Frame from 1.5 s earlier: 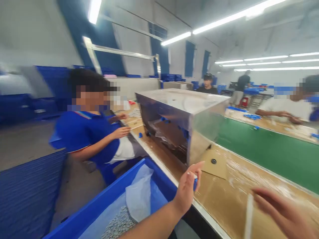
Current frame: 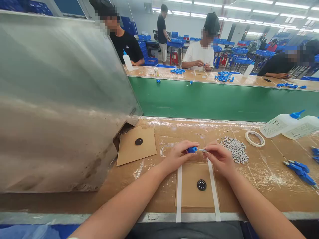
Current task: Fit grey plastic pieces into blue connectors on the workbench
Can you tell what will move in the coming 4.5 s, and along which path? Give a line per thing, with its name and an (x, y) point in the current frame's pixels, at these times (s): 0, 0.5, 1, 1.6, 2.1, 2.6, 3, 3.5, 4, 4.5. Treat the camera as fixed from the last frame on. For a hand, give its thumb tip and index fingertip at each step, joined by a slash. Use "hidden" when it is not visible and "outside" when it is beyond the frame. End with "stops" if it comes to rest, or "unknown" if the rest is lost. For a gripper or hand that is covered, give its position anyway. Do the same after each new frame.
blue plastic connector: (192, 150) (192, 153) (192, 154) (191, 153) (192, 157) (195, 159) (195, 158) (195, 156) stops
small grey plastic piece: (202, 150) (202, 153) (204, 155) (200, 154) (198, 158) (200, 158) hidden hidden hidden hidden
left hand: (195, 154)/(198, 148) (194, 155)/(196, 154) (193, 156)/(196, 155) (196, 155)/(192, 155) (192, 151)/(187, 161) (195, 152)/(188, 161) (196, 152)/(189, 162) (195, 149)/(188, 160) (194, 148)/(186, 159) (195, 149)/(185, 158)
right hand: (206, 154)/(204, 151) (209, 156)/(203, 152) (210, 158)/(205, 154) (206, 158)/(200, 156) (202, 158)/(200, 163) (200, 157)/(204, 166) (201, 156)/(203, 165) (200, 154)/(203, 164) (198, 155)/(204, 165) (198, 156)/(204, 167)

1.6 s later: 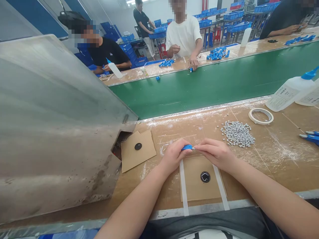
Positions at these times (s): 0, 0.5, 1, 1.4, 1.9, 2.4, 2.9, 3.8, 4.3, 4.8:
blue plastic connector: (187, 147) (189, 152) (192, 153) (193, 152) (191, 151) (189, 151) (189, 151) (191, 151) (168, 141) (184, 152)
small grey plastic piece: (194, 148) (195, 151) (197, 152) hidden hidden hidden hidden hidden (199, 148) (197, 155)
left hand: (192, 149)/(190, 149) (186, 146)/(184, 156) (190, 146)/(186, 157) (192, 146)/(187, 157) (189, 144)/(185, 155) (187, 142)/(182, 155) (189, 143)/(182, 154) (191, 145)/(184, 155) (169, 132)/(171, 145) (183, 155)/(188, 154)
right hand: (201, 150)/(194, 150) (197, 152)/(199, 156) (196, 151)/(203, 158) (195, 150)/(202, 158) (194, 148)/(202, 156) (192, 150)/(202, 157) (192, 151)/(202, 160) (192, 153)/(205, 161) (199, 151)/(204, 158) (201, 156)/(195, 149)

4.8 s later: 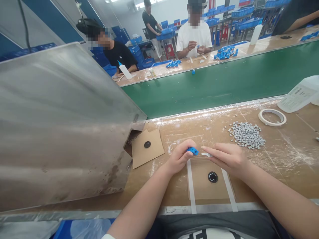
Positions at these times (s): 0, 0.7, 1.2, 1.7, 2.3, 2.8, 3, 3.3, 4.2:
blue plastic connector: (193, 151) (194, 153) (198, 155) (196, 154) (197, 157) (198, 153) stops
small grey plastic piece: (205, 154) (207, 157) (208, 156) (214, 155) (212, 159) (208, 155) (206, 154) (205, 155) (204, 152)
left hand: (192, 154)/(196, 154) (195, 156)/(200, 153) (202, 163)/(200, 152) (196, 162)/(196, 153) (195, 163)/(198, 157) (198, 157)/(202, 153) (196, 154)/(199, 151) (199, 155)/(197, 152) (195, 144)/(191, 155)
right hand: (210, 155)/(203, 149) (213, 156)/(204, 151) (212, 158)/(203, 151) (217, 156)/(206, 152) (213, 161)/(202, 157) (211, 157)/(204, 152) (210, 156)/(206, 154) (208, 156)/(212, 159) (207, 153)/(207, 154)

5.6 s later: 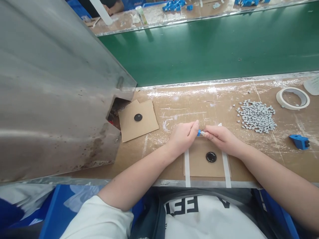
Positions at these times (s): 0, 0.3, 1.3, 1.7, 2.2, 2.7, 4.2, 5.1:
blue plastic connector: (199, 133) (200, 133) (198, 127) (200, 128) (201, 129) (200, 127) (182, 114) (200, 128)
small grey plastic piece: (203, 133) (203, 134) (202, 129) (203, 129) (204, 129) (204, 128) (184, 105) (206, 127)
left hand: (199, 122)/(191, 136) (199, 122)/(192, 137) (196, 119)/(191, 130) (197, 119)/(193, 130) (198, 120)/(193, 132) (197, 119)/(193, 130) (184, 105)/(189, 116) (202, 122)/(197, 134)
right hand: (203, 133)/(210, 140) (203, 133)/(211, 140) (203, 131)/(208, 139) (204, 131)/(208, 138) (204, 131)/(209, 137) (204, 130)/(208, 137) (215, 119)/(207, 126) (205, 131)/(207, 132)

